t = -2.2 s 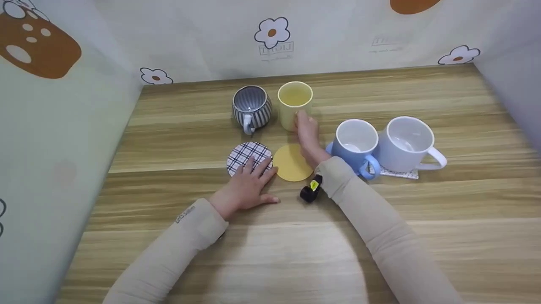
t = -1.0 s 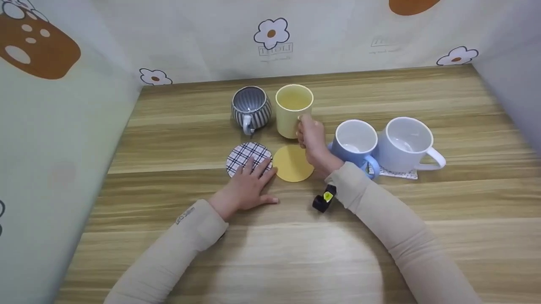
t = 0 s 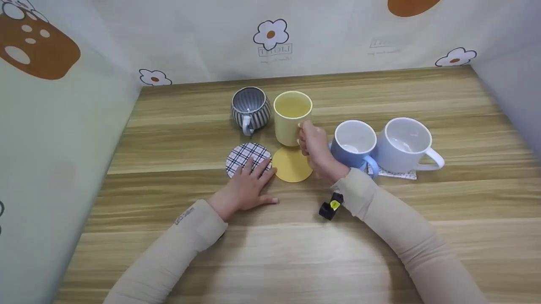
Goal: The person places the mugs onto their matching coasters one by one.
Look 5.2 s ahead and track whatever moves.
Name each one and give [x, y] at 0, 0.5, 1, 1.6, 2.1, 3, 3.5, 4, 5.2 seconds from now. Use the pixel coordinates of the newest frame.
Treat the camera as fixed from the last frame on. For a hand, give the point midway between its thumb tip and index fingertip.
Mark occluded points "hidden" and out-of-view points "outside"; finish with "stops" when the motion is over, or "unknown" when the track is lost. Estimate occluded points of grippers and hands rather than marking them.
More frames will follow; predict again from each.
yellow mug: [292, 117] [291, 120] [291, 121] [291, 123] [291, 126] [291, 129] [290, 132] [290, 135] [292, 139]
right hand: [301, 135] [301, 137] [301, 138] [302, 140] [302, 143] [303, 147] [302, 148] [303, 151] [306, 156]

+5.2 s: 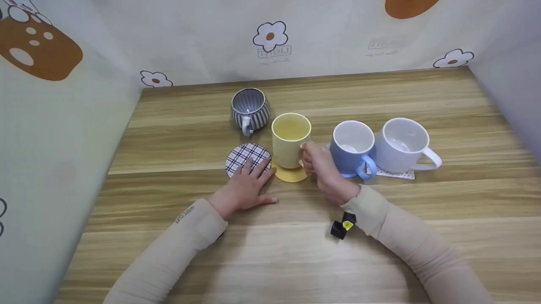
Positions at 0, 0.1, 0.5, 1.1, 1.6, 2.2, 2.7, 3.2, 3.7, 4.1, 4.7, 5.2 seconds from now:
yellow mug: [291, 139] [291, 140] [290, 142] [292, 143] [291, 145] [291, 147] [291, 147] [292, 149] stops
right hand: [305, 156] [304, 157] [305, 158] [307, 159] [307, 161] [307, 163] [307, 164] [308, 165] [309, 168] [309, 169] [302, 169] [305, 168]

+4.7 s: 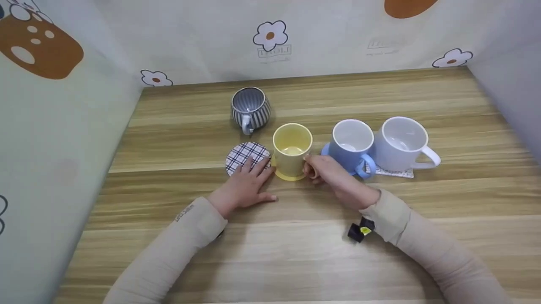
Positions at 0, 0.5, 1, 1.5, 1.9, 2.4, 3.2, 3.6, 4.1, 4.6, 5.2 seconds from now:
right hand: [302, 167] [304, 167] [312, 157] [310, 150] [292, 161] [271, 177] [251, 202] [248, 202] stops

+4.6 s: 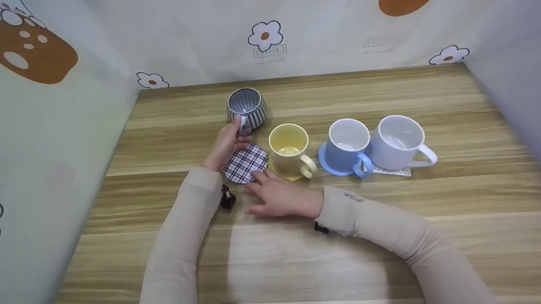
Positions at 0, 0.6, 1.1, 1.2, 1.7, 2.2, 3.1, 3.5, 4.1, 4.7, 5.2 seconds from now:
gray striped mug: [246, 109] [246, 108] [246, 109] [247, 109] [246, 109] [246, 109] [238, 108] [235, 109] [235, 114] [231, 121] [231, 124]
left hand: [240, 123] [244, 126] [243, 127] [243, 127] [242, 127] [239, 127] [227, 128] [223, 130] [220, 137] [215, 143] [214, 146]

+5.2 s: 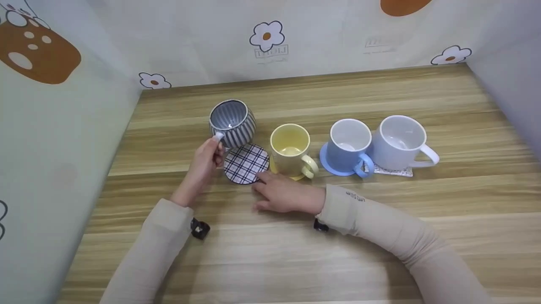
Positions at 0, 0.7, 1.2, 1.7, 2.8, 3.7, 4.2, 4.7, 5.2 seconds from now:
gray striped mug: [232, 124] [233, 132] [233, 138] [234, 140] [239, 145] [241, 150] [242, 152] stops
left hand: [215, 146] [214, 153] [212, 158] [214, 160] [216, 166] [217, 170] [219, 173] [223, 177] [226, 179]

